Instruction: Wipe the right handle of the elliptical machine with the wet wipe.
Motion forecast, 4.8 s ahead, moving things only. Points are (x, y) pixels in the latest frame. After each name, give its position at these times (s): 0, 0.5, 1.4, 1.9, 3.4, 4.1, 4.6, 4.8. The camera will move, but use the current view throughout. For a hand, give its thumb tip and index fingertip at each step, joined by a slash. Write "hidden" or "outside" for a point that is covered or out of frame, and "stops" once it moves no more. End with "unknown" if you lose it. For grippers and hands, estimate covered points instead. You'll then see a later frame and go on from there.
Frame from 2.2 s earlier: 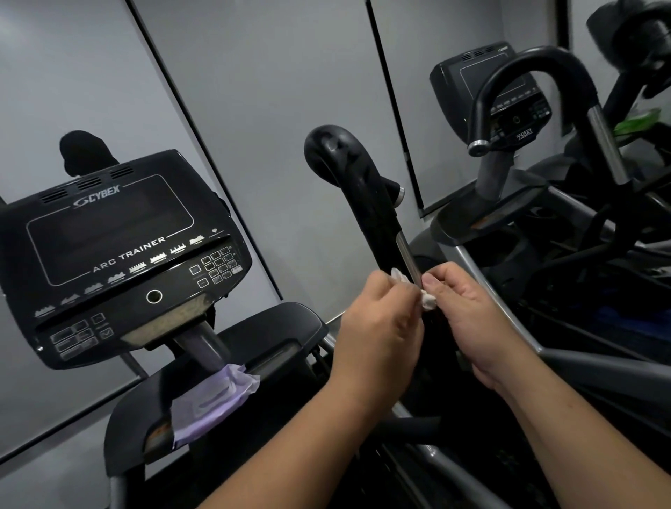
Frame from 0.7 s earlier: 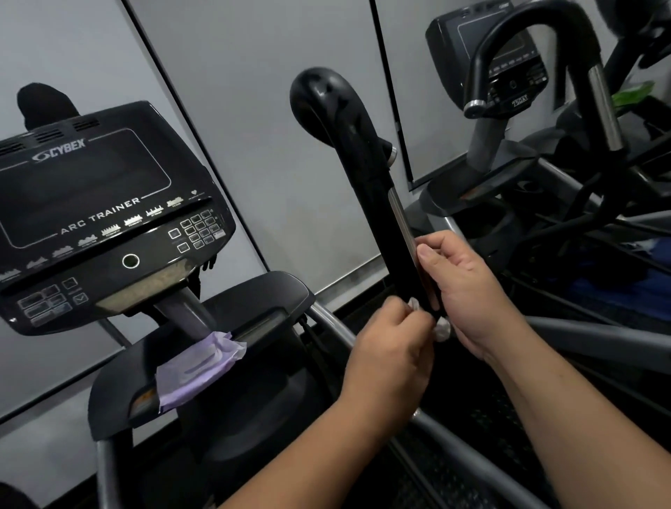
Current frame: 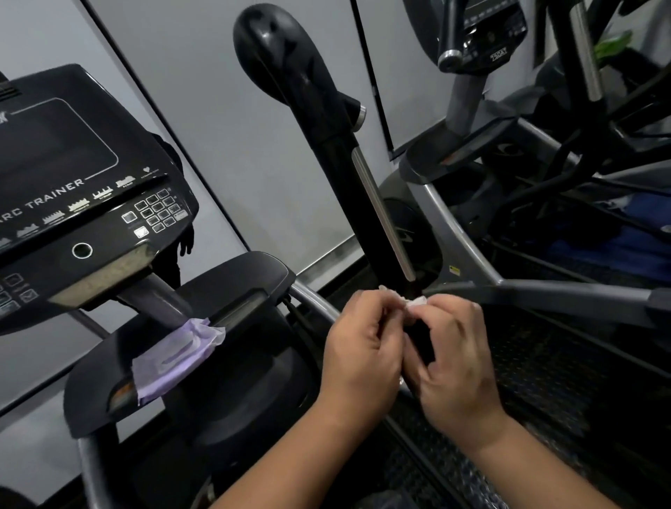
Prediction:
white wet wipe: (407, 302) (419, 313) (433, 307) (424, 291) (431, 331) (435, 329) (433, 308) (432, 309)
left hand: (395, 312)/(409, 310) (414, 278)/(402, 270) (412, 276)/(403, 270) (415, 279)/(406, 273) (416, 274)/(396, 293) (419, 276)/(403, 286) (416, 275)/(406, 272) (405, 275)/(405, 274)
right hand: (403, 331)/(414, 304) (433, 313)/(425, 307) (430, 310)/(415, 299) (420, 303)/(403, 299) (424, 346)/(435, 339) (433, 339)/(432, 329) (435, 317)/(420, 312) (429, 319)/(414, 322)

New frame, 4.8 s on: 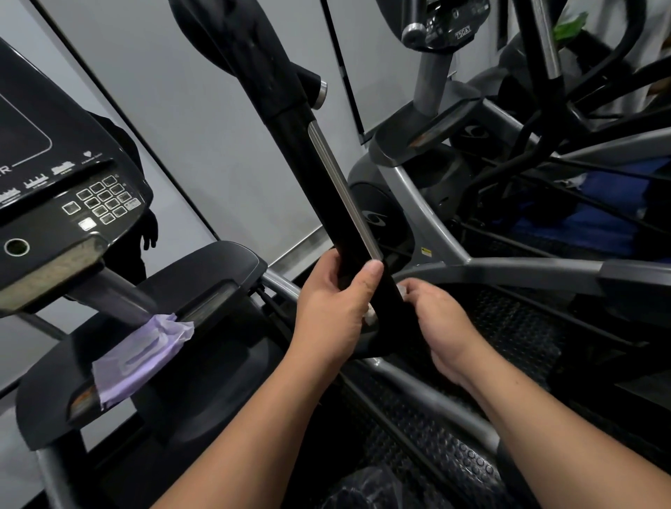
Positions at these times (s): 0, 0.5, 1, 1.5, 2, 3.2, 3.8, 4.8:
white wet wipe: (402, 291) (391, 308) (379, 327) (389, 334) (393, 345) (391, 352) (394, 352) (372, 324)
left hand: (372, 258)/(372, 257) (376, 320)/(391, 308) (376, 332)/(382, 311) (378, 334)/(378, 325) (385, 351)/(378, 337) (384, 360)/(377, 354) (379, 368)/(383, 363) (359, 338)/(364, 334)
right hand: (399, 302)/(384, 305) (394, 306)/(375, 304) (397, 279)/(388, 302) (400, 285)/(403, 311) (400, 288)/(406, 315) (414, 345)/(412, 328) (398, 353)/(396, 342) (382, 322)/(370, 323)

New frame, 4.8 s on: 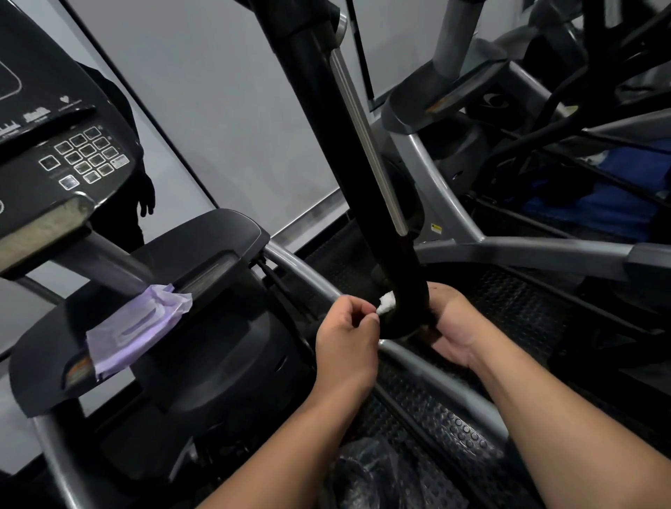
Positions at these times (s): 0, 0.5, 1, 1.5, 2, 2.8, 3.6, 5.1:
white wet wipe: (387, 303) (385, 315) (384, 326) (385, 323) (384, 323) (374, 342) (358, 318) (369, 345)
black elliptical handle with silver strip: (345, 146) (344, 146) (346, 143) (348, 140) (352, 139) (359, 148) (362, 153) (361, 155)
left hand: (371, 318)/(378, 315) (388, 297)/(406, 288) (371, 325)/(387, 308) (369, 331)/(387, 316) (370, 334)/(385, 322) (362, 341)/(365, 335) (347, 320)/(363, 312) (374, 339)/(373, 326)
right hand: (398, 301)/(384, 302) (404, 268)/(387, 282) (412, 300)/(406, 293) (391, 312)/(405, 300) stops

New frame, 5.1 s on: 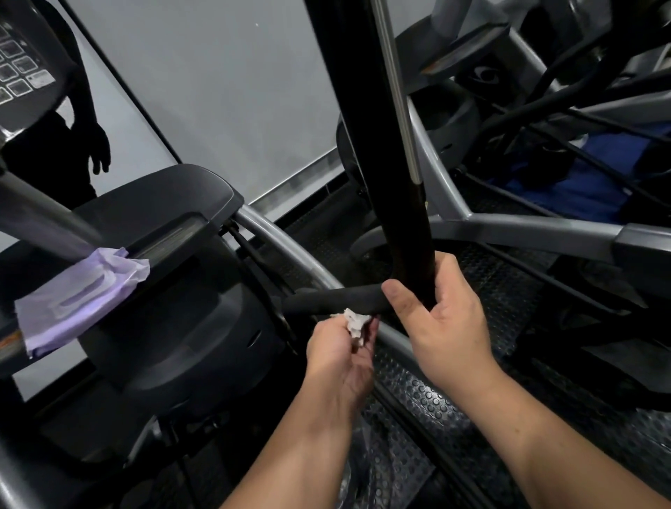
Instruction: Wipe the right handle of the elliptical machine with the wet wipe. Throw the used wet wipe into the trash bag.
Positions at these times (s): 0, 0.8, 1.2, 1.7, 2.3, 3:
white wet wipe: (355, 323) (339, 301) (342, 297) (344, 297) (342, 294) (257, 408)
black elliptical handle with silver strip: (367, 82) (366, 78) (370, 71) (376, 76) (377, 67) (409, 221)
left hand: (361, 316)/(360, 302) (331, 301)/(340, 290) (327, 301)/(342, 288) (328, 296)/(345, 284) (326, 298)/(340, 292) (242, 401)/(251, 399)
right hand: (391, 282)/(406, 271) (389, 283)/(405, 273) (391, 286)/(405, 272) (389, 288)/(401, 274) (392, 289)/(405, 275) (250, 423)/(219, 420)

